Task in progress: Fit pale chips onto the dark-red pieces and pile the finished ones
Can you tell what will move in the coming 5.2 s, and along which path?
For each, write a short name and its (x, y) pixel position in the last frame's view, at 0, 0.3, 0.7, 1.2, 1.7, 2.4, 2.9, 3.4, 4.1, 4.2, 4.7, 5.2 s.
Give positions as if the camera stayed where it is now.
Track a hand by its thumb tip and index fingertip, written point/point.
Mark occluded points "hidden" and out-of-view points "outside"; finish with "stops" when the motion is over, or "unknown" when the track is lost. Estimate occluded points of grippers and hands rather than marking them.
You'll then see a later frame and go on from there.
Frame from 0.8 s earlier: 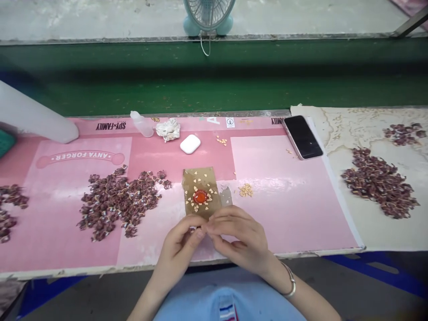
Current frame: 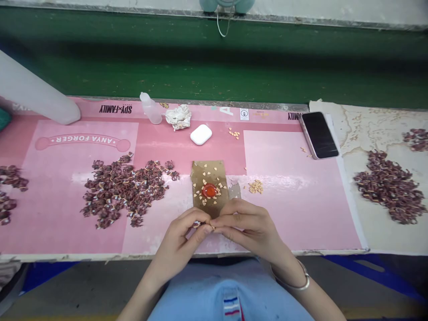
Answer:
dark-red piece: (198, 224) (195, 222) (191, 222) (192, 222) (183, 215) (187, 222) (194, 226) (197, 229) (299, 184) (317, 188) (329, 187) (329, 187)
pale chip: (213, 227) (210, 224) (208, 223) (209, 221) (219, 192) (212, 208) (198, 230) (203, 231) hidden hidden hidden hidden
left hand: (213, 222)/(213, 230) (208, 221)/(208, 230) (207, 221)/(206, 232) (207, 220)/(209, 228) (182, 218)/(192, 205) (183, 219)/(181, 225) (194, 225)/(189, 231) (196, 230)/(192, 237) (174, 181)/(178, 174) (172, 179)/(176, 175) (176, 183)/(173, 183) (190, 207)/(200, 205)
right hand: (218, 228)/(206, 227) (217, 222)/(205, 222) (214, 226)/(203, 222) (217, 223)/(207, 223) (226, 195)/(218, 194) (220, 210)/(209, 210) (209, 230)/(195, 231) (215, 230)/(201, 206) (298, 188)/(299, 183) (318, 189)/(316, 186) (268, 184)/(262, 183) (266, 185)/(259, 187)

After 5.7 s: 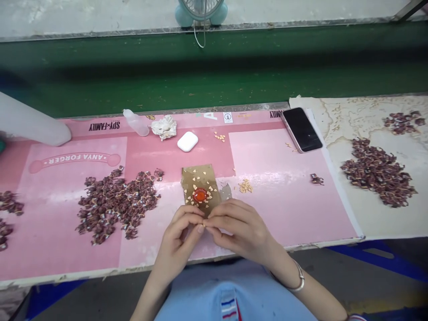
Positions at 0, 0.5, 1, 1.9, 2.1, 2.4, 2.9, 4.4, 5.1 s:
dark-red piece: hidden hidden hidden hidden (182, 225) (170, 216) (176, 217) (275, 187) (316, 173)
pale chip: (204, 226) (200, 233) (200, 231) (196, 228) (207, 210) (206, 197) (201, 208) hidden hidden
left hand: (200, 223)/(206, 228) (201, 231)/(201, 241) (199, 226)/(200, 237) (195, 225)/(199, 233) (188, 223)/(193, 227) (170, 219)/(168, 212) (175, 220)/(172, 221) (168, 191)/(172, 182) (158, 187)/(161, 184)
right hand: (209, 222)/(203, 227) (205, 234)/(197, 234) (200, 235)/(196, 233) (192, 228)/(190, 229) (202, 209)/(202, 211) (208, 197)/(203, 199) (202, 206)/(197, 210) (274, 192)/(275, 184) (255, 192)/(250, 193)

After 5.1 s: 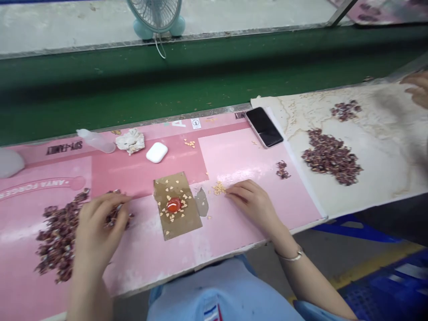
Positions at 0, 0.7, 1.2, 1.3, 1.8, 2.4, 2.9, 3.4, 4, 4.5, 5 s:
dark-red piece: hidden (127, 228) (163, 242) (162, 240) (153, 251) (128, 249) (97, 255) hidden hidden hidden hidden
pale chip: hidden hidden hidden (166, 248) (161, 260) hidden hidden hidden hidden (167, 241) (168, 241)
left hand: (126, 206)/(131, 203) (135, 227)/(137, 222) (167, 242)/(175, 244) (163, 243)/(173, 245) (156, 256)/(165, 262) (137, 245)/(145, 248) (106, 249)/(111, 239) (136, 246)/(139, 240) (165, 243)/(170, 240) (163, 244)/(165, 242) (167, 243)/(166, 243)
right hand: (228, 193)/(225, 195) (231, 196)/(226, 198) (169, 250)/(156, 246) (171, 246)/(157, 245) (165, 259)/(156, 260) (191, 221)/(182, 225) (215, 219)/(209, 219) (218, 213)/(211, 213) (225, 209)/(219, 210) stops

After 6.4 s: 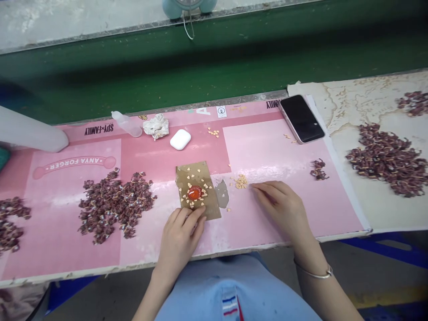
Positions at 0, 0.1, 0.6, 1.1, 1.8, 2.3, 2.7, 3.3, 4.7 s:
dark-red piece: hidden hidden (181, 240) (176, 243) (171, 242) (172, 236) (153, 231) (159, 231) hidden
left hand: (202, 217)/(204, 209) (200, 220)/(203, 208) (190, 228)/(199, 224) (186, 229)/(193, 236) (180, 231)/(186, 237) (181, 227)/(187, 237) (161, 221)/(166, 231) (165, 223)/(171, 230) (184, 234)/(192, 242)
right hand: (256, 189)/(251, 188) (253, 186)/(249, 184) (247, 182)/(244, 187) (190, 229)/(186, 232) (189, 229)/(187, 236) (189, 224)/(188, 234) (214, 208)/(212, 213) (199, 212)/(199, 213) (190, 232)/(181, 235)

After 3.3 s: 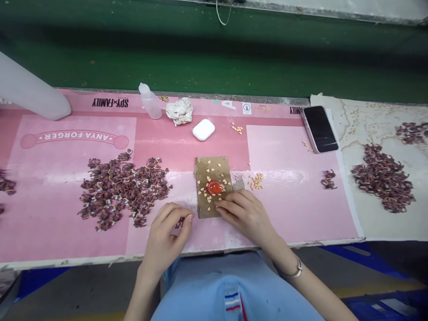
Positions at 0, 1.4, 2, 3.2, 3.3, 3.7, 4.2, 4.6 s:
dark-red piece: (179, 222) hidden hidden hidden hidden (205, 231) (209, 234) (214, 232)
pale chip: hidden (217, 228) (219, 232) (223, 189) (224, 189) (218, 228) stops
left hand: (186, 214)/(192, 222) (214, 227)/(219, 236) (214, 230)/(212, 245) (162, 207)/(171, 207) (166, 206)/(171, 204) (204, 230)/(190, 217) (210, 234)/(196, 221) (216, 234)/(200, 222)
right hand: (219, 206)/(217, 207) (223, 226)/(216, 229) (220, 236)/(211, 232) (227, 188)/(220, 189) (228, 189)/(221, 190) (220, 227)/(209, 231) (215, 232)/(205, 232) (221, 233)/(216, 226)

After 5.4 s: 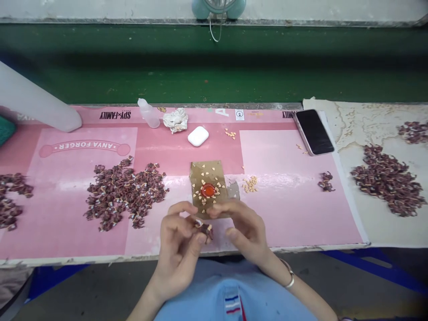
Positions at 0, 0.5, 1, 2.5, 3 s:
dark-red piece: (204, 229) (221, 219) (344, 183) hidden hidden
pale chip: (210, 227) (227, 219) hidden hidden hidden
left hand: (201, 231)/(192, 234) (202, 219)/(204, 219) (166, 178)/(168, 174) (220, 218)/(226, 220) (218, 218)/(217, 227)
right hand: (223, 230)/(213, 211) (225, 224)/(216, 214) (344, 188)/(339, 183) (230, 220)/(228, 225) (226, 222)/(218, 218)

